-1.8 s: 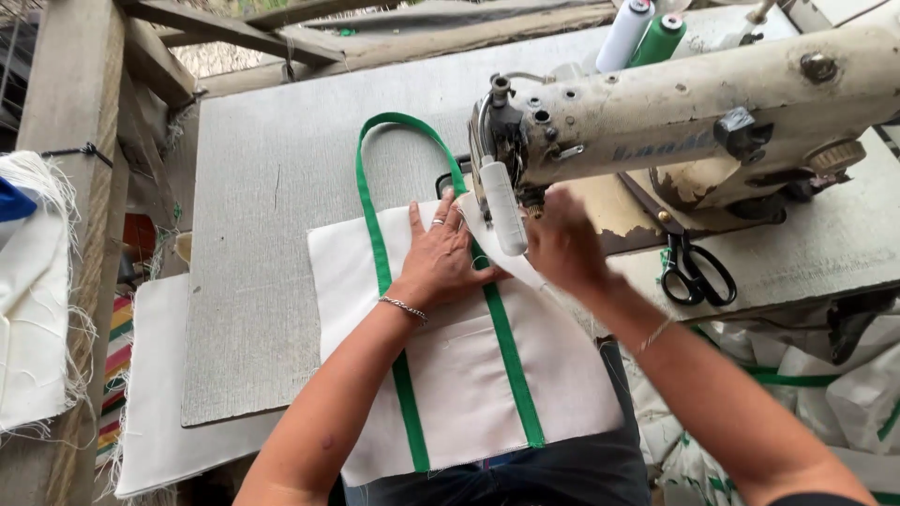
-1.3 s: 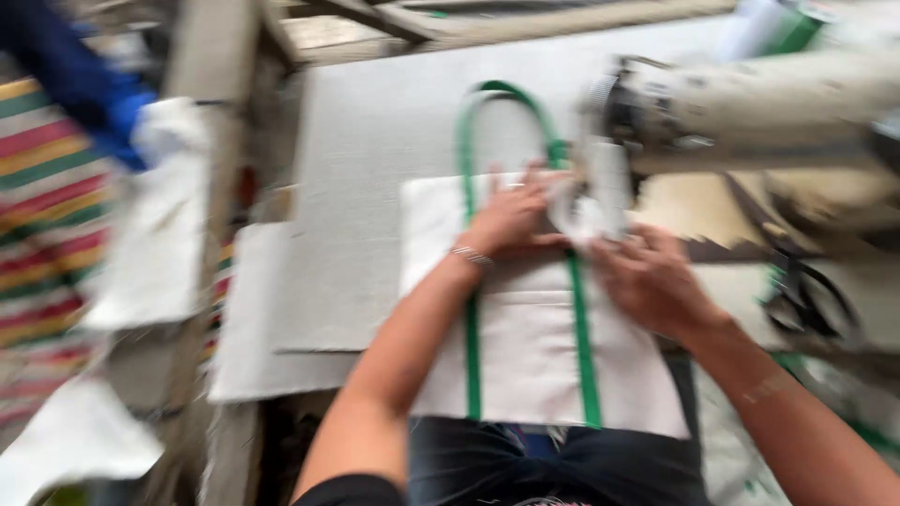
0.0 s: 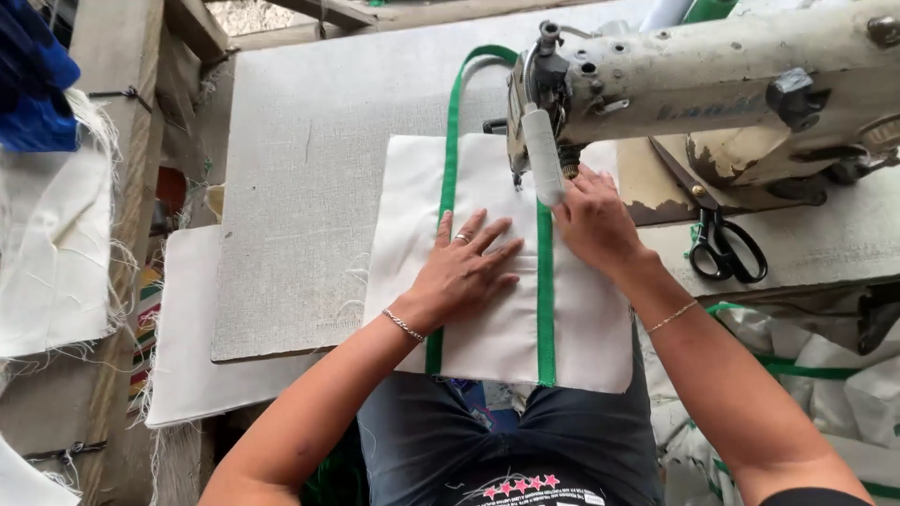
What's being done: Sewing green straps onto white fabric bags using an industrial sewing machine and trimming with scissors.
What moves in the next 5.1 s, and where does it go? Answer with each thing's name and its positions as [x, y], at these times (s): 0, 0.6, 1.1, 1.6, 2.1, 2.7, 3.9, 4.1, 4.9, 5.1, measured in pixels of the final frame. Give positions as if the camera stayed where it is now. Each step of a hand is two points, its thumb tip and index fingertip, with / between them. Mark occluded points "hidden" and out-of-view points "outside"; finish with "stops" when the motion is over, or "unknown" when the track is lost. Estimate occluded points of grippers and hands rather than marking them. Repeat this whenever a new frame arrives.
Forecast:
white fabric bag panel with green strap: [499, 264] [485, 273] [490, 275] [480, 287] [477, 294] [477, 288] [490, 278] [490, 275] [483, 272] [481, 264]
left hand: [515, 280]/[524, 242] [506, 294]/[506, 256] [511, 290]/[509, 244] [520, 280]/[521, 237] [516, 292]/[523, 259] [519, 290]/[523, 244] [528, 296]/[534, 255] [525, 305]/[535, 264] [513, 324]/[531, 295] [510, 321]/[531, 291]
right hand: [550, 204]/[554, 186] [530, 211]/[529, 206] [525, 205]/[534, 192] [526, 201]/[531, 204] [526, 176]/[553, 187] [547, 178]/[580, 180] [652, 171]/[650, 154] [758, 171]/[789, 152] [534, 310]/[530, 282] [532, 306]/[528, 277]

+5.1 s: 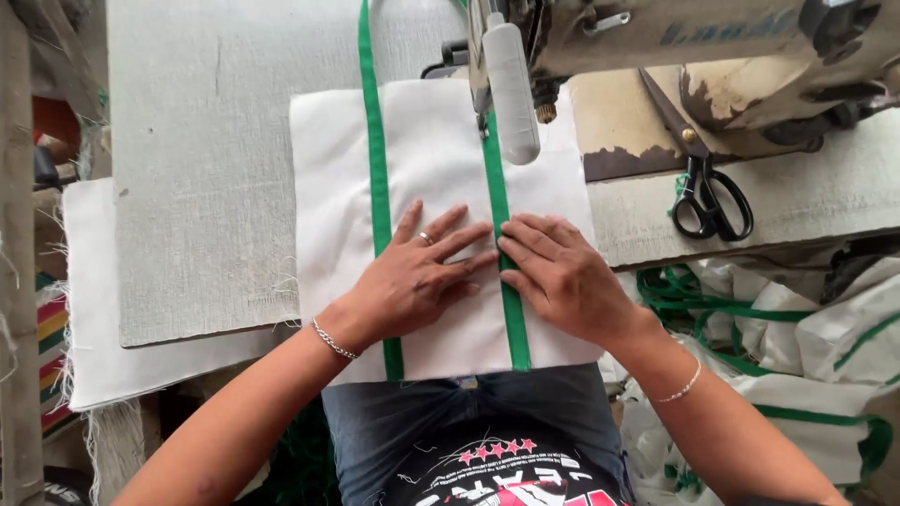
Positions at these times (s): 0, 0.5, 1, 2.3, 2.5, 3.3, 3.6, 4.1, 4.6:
white fabric bag panel with green strap: [440, 228] [444, 188] [445, 169] outside [272, 124] [300, 334] [294, 327] [370, 260] [378, 263]
black-handled scissors: [696, 150] [696, 150] [696, 150] [696, 150] [698, 162] [430, 341] [449, 313] [447, 371] [329, 387]
left hand: [474, 292]/[498, 258] [474, 249]/[501, 227] [480, 300]/[497, 272] [444, 49]/[455, 25] [391, 110]/[374, 90] [315, 352]/[313, 312] [310, 335]/[297, 280] [250, 127]/[269, 117] [271, 280]/[250, 264]
right hand: [499, 277]/[494, 244] [499, 233]/[500, 204] [501, 309]/[502, 267] [693, 218]/[700, 182] [689, 226]/[698, 174] [481, 370]/[469, 328] [487, 359]/[493, 308] [496, 411]/[488, 351] [406, 405]/[390, 354]

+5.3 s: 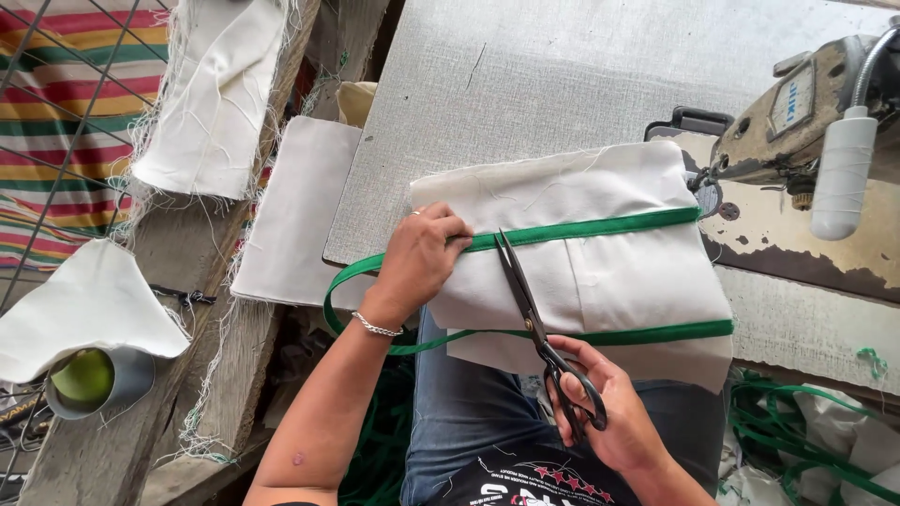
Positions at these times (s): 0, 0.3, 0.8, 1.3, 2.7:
black-handled scissors: [539, 337] [540, 339] [536, 339] [539, 331] [561, 317]
left hand: [469, 237]/[469, 237] [445, 223]/[446, 233] [454, 237]/[450, 227] [451, 234]/[451, 242] [455, 244]/[453, 250]
right hand: [564, 375]/[547, 343] [561, 373]/[545, 342] [531, 388]/[535, 336] [532, 378]/[533, 332] [554, 377]/[574, 316]

